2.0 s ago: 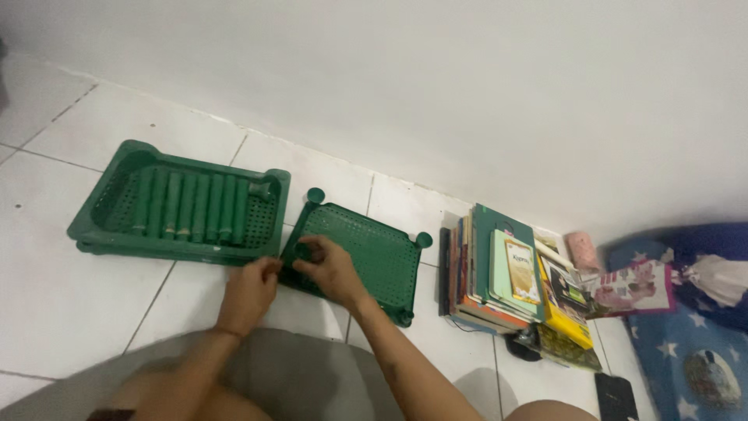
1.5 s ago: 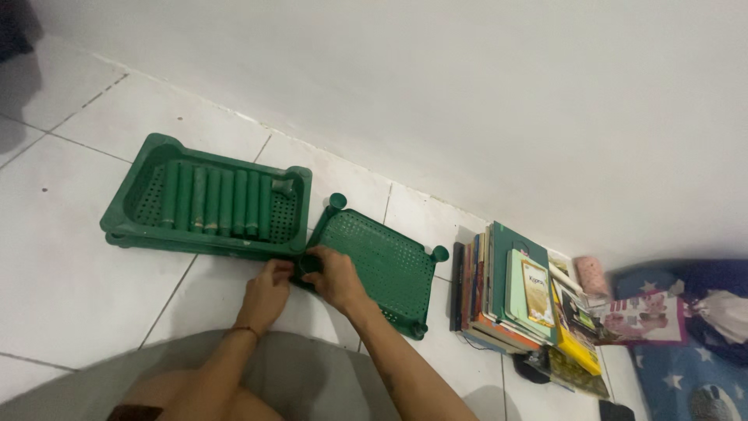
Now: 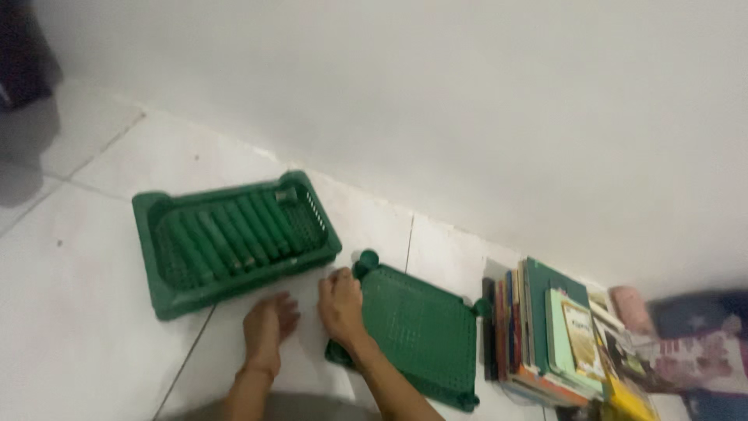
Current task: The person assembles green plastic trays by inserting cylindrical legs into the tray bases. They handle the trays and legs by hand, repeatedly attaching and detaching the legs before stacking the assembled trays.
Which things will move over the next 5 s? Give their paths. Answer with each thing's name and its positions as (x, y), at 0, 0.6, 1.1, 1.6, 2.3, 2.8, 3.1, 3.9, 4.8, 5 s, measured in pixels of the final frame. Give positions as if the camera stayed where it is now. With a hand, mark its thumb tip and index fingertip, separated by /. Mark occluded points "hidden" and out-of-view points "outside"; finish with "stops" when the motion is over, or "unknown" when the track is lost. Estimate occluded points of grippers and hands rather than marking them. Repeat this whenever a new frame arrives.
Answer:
green perforated plastic tray: (414, 333) (431, 300) (393, 319) (385, 317) (374, 304) (377, 286) (376, 282) (355, 290) (487, 320) (493, 318)
short green plastic foot: hidden hidden hidden (305, 310) (305, 310) (305, 310) (305, 310) (281, 278) hidden hidden
short green plastic foot: (285, 196) (286, 188) (370, 219) (458, 381) (435, 367) hidden hidden hidden (438, 385) (446, 378)
left hand: (275, 293)/(291, 290) (379, 327)/(376, 317) (350, 340)/(348, 305) (396, 395)/(407, 330) (425, 393)/(413, 334) (418, 377)/(416, 314) (417, 370)/(419, 308) (402, 390)/(424, 343) (434, 384)/(429, 350) (428, 375)/(432, 346)
right hand: (326, 279)/(333, 279) (294, 197)/(288, 182) (366, 218)/(367, 207) (441, 385)/(459, 367) (429, 360)/(445, 328) (446, 296)/(473, 278) (451, 283)/(479, 269) (410, 335)/(406, 341) (511, 333)/(495, 323) (522, 329)/(501, 318)

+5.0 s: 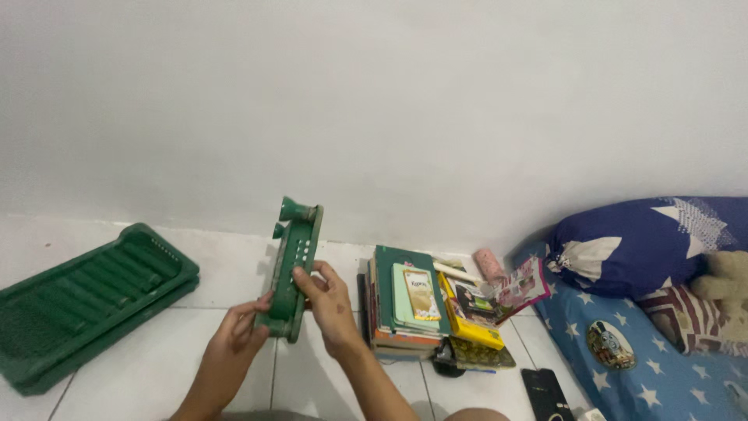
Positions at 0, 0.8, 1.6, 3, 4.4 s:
green perforated plastic tray: (294, 272) (280, 320) (276, 311) (278, 298) (275, 303)
short green plastic foot: hidden (284, 401) (331, 374) hidden hidden
left hand: (265, 329)/(266, 309) (225, 308)/(213, 283) (223, 294)/(210, 317) (260, 265)/(241, 238) (254, 260)/(235, 234)
right hand: (298, 269)/(294, 269) (332, 356)/(324, 352) (338, 306)/(351, 309) (327, 262)/(338, 244) (318, 254)/(331, 233)

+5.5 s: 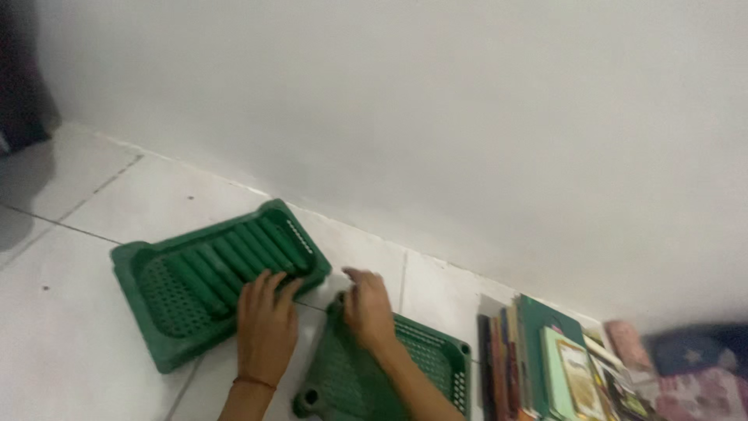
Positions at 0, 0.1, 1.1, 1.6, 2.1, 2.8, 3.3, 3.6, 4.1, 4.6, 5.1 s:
green perforated plastic tray: (392, 374) (392, 374) (392, 374) (400, 349) (401, 344) (406, 335) (394, 337) (386, 339) (393, 335) (404, 331) (406, 330)
green cylindrical leg: (284, 243) (284, 243) (388, 260) (372, 266) (363, 269) (359, 272) (361, 272) (360, 279) (365, 270) (366, 267) (364, 256)
left hand: (291, 307)/(292, 285) (274, 303)/(268, 288) (279, 288)/(280, 272) (341, 325)/(332, 307) (341, 325)/(332, 306) (342, 328)/(331, 309) (343, 320)/(333, 305) (346, 322)/(335, 305) (348, 320)/(335, 302) (347, 318)/(337, 302) (340, 317)/(333, 299)
right hand: (354, 292)/(349, 273) (309, 258)/(305, 241) (385, 240)/(386, 259) (367, 251)/(369, 271) (356, 254)/(355, 277) (347, 257)/(351, 276) (383, 187)/(376, 199) (347, 243)/(364, 263) (400, 212)/(393, 206) (359, 238)/(360, 261) (363, 229)/(357, 252)

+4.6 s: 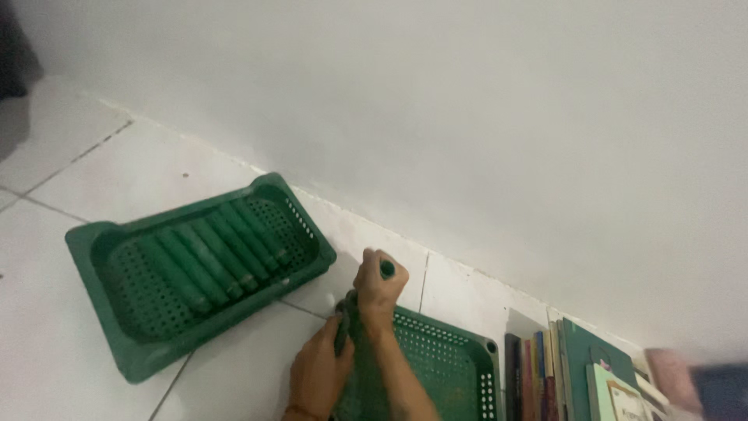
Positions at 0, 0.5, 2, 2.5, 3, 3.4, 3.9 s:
green perforated plastic tray: (418, 370) (419, 371) (419, 340) (414, 360) (410, 355) stops
green cylindrical leg: (376, 281) (376, 269) (360, 270) stops
green cylindrical leg: (252, 236) (252, 236) (266, 207) (383, 334) (357, 369) (347, 382) (343, 375)
left hand: (349, 340)/(338, 318) (341, 338)/(335, 314) (337, 318)/(335, 318) (327, 342)/(327, 337) (330, 339)/(332, 341) stops
right hand: (371, 247)/(370, 276) (377, 237)/(368, 265) (249, 204)/(272, 200) (389, 289)/(385, 320) (358, 327)/(355, 358) (349, 339)/(344, 373) (344, 333)/(338, 364)

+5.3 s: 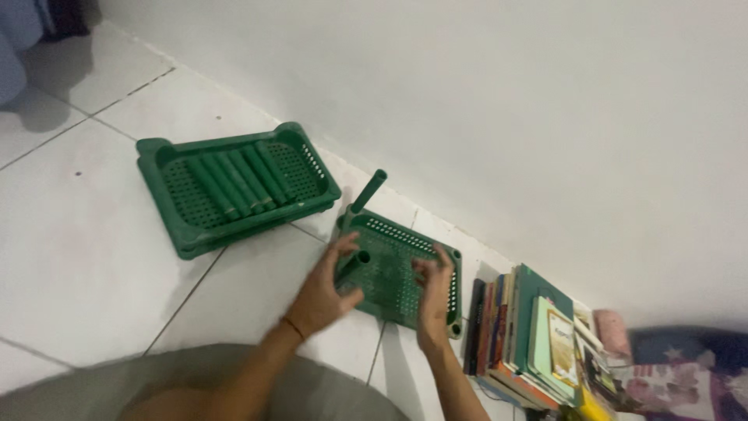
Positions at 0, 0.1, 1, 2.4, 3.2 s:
green perforated plastic tray: (397, 271) (397, 271) (399, 272) (355, 275) (342, 258)
green cylindrical leg: (275, 171) (275, 171) (275, 171) (442, 215) (427, 238)
left hand: (357, 284)/(353, 233) (386, 282)/(371, 242) (380, 266)/(361, 272) (468, 217)/(468, 214) (456, 234)/(450, 246)
right hand: (428, 262)/(429, 248) (409, 279)/(409, 260) (379, 294)/(385, 281) (406, 305)/(409, 304) (391, 308)/(395, 307)

